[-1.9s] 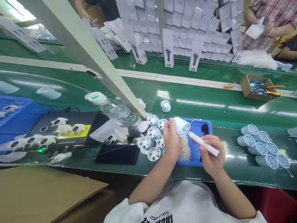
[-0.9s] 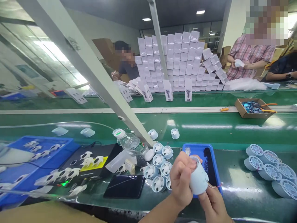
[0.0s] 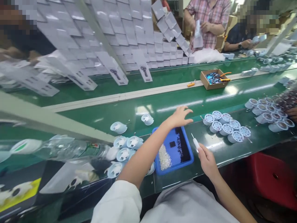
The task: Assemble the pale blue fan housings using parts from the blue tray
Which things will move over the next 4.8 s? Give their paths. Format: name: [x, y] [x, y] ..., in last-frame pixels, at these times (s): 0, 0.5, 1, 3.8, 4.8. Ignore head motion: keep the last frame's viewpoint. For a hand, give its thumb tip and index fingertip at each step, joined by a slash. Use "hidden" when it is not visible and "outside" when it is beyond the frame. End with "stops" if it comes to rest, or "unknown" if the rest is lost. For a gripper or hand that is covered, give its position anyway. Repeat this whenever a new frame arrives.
white electric screwdriver: [196, 144] [170, 137] [168, 139] [180, 133] [176, 144]
pale blue fan housing: [147, 119] [155, 112] [135, 129] [99, 204] [158, 136]
left hand: [188, 122]/[190, 114] [154, 117]/[153, 110] [131, 127]/[121, 122] [70, 155]/[91, 152] [146, 128]/[148, 137]
right hand: [198, 146]/[193, 144] [166, 136]/[169, 137] [164, 139]/[168, 141] [179, 132]/[179, 130] [177, 147]/[178, 142]

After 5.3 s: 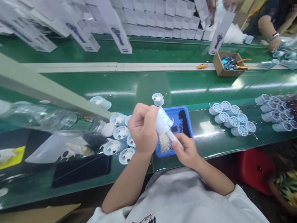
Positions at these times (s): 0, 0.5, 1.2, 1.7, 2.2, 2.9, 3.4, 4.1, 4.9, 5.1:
white electric screwdriver: [173, 137] [188, 146] [203, 133] [173, 120] [174, 121] [183, 114] [179, 121] [184, 124] [183, 177] [187, 146]
pale blue fan housing: [162, 121] [193, 116] [210, 114] stops
pale blue fan housing: [158, 99] [158, 99] [158, 99] [152, 99] [134, 110] [132, 109] [142, 109] [160, 111] hidden hidden
right hand: [173, 141]/[172, 141] [189, 155]/[178, 151] [204, 136]/[197, 134] [171, 119]/[172, 120] [170, 119]/[172, 120] [181, 113]/[182, 114] [176, 119]/[176, 119] [186, 128]/[187, 123] [189, 190]/[172, 184] [192, 154]/[177, 152]

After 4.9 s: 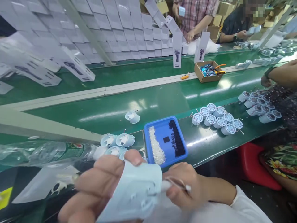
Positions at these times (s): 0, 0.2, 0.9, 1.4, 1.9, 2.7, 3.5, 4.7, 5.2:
white electric screwdriver: [166, 185] [172, 154] [207, 132] [164, 129] [162, 128] [174, 127] [168, 135] [161, 192] [175, 164]
pale blue fan housing: [133, 116] [133, 116] [133, 116] [137, 117] [98, 140] [92, 144] [121, 143] hidden [164, 148]
right hand: [167, 196]/[158, 194] [173, 161]/[164, 162] [209, 137]/[205, 130] [160, 128]/[162, 128] [160, 128]/[161, 127] [172, 127]/[173, 127] [166, 139]/[165, 134] [161, 204]/[155, 200] [177, 172]/[164, 170]

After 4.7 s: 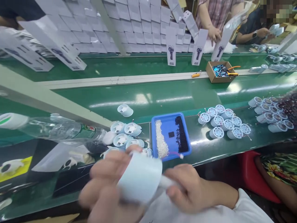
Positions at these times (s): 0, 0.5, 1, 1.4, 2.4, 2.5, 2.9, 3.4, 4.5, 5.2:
white electric screwdriver: [167, 183] [182, 158] [198, 154] [192, 152] [172, 128] [171, 130] [170, 131] [172, 127] [176, 125] [181, 121]
pale blue fan housing: hidden [172, 140] [204, 134] [210, 128] stops
pale blue fan housing: [125, 110] [125, 110] [125, 110] [125, 110] [125, 110] [139, 112] [141, 110] [137, 102] [103, 139] [118, 137]
right hand: [167, 194]/[160, 190] [184, 166]/[170, 163] [205, 162]/[187, 160] [198, 158]/[184, 159] [168, 128]/[172, 128] [168, 128]/[171, 128] [166, 130]/[169, 131] [169, 128]/[171, 128] [174, 124]/[176, 124] [179, 118]/[182, 120]

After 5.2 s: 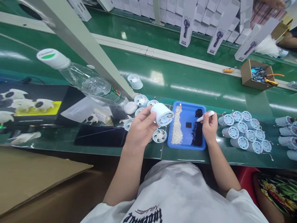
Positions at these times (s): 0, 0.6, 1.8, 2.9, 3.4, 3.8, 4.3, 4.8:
white electric screwdriver: [205, 116] [204, 135] [204, 158] [225, 138] [196, 129] [193, 126] [193, 120] [206, 118]
pale blue fan housing: [162, 115] [173, 117] [222, 143] [250, 158] stops
pale blue fan housing: [135, 82] [135, 82] [135, 82] [135, 82] [177, 84] [161, 99] [164, 108] [161, 111]
left hand: [157, 111]/[159, 107] [172, 115]/[171, 112] [220, 137]/[196, 126] [196, 107]/[199, 100] [180, 89]/[182, 82] [172, 102]/[169, 94] [164, 110]/[162, 104] [160, 111]/[153, 102]
right hand: [206, 113]/[205, 116] [205, 141]/[207, 134] [203, 171]/[190, 159] [224, 143]/[219, 135] [197, 126]/[192, 126] [194, 125]/[190, 124] [189, 120]/[189, 121] [206, 115]/[204, 115]

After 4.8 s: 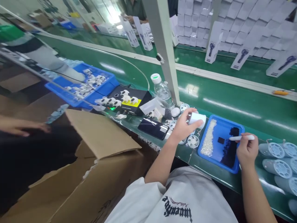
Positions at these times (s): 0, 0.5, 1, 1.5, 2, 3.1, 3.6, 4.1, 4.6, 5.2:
white electric screwdriver: [242, 138] [240, 137] [236, 135] [245, 151] [242, 154] [244, 181] [267, 182] [232, 152] [226, 144] [226, 145]
pale blue fan housing: [198, 121] [198, 118] [195, 117] [206, 124] [232, 135] outside [254, 157] [256, 149] stops
pale blue fan housing: [193, 141] [193, 141] [193, 141] [193, 141] [193, 141] [193, 141] [193, 141] [193, 141] [190, 142] [184, 140]
left hand: [201, 121]/[196, 112] [189, 114]/[180, 113] [190, 113]/[188, 111] [200, 118]/[196, 115] [217, 126]/[209, 123] [279, 180]/[243, 148] [245, 159]/[254, 153] [202, 135]/[198, 122] [188, 148]/[189, 149] [182, 141]/[179, 141]
right hand: [243, 135]/[240, 135] [243, 135]/[237, 135] [234, 134]/[231, 135] [245, 155]/[248, 149] [243, 161]/[245, 155] [248, 197]/[228, 183] [277, 195]/[244, 178] [233, 157]/[229, 150] [224, 141]/[224, 142] [222, 143]/[223, 143]

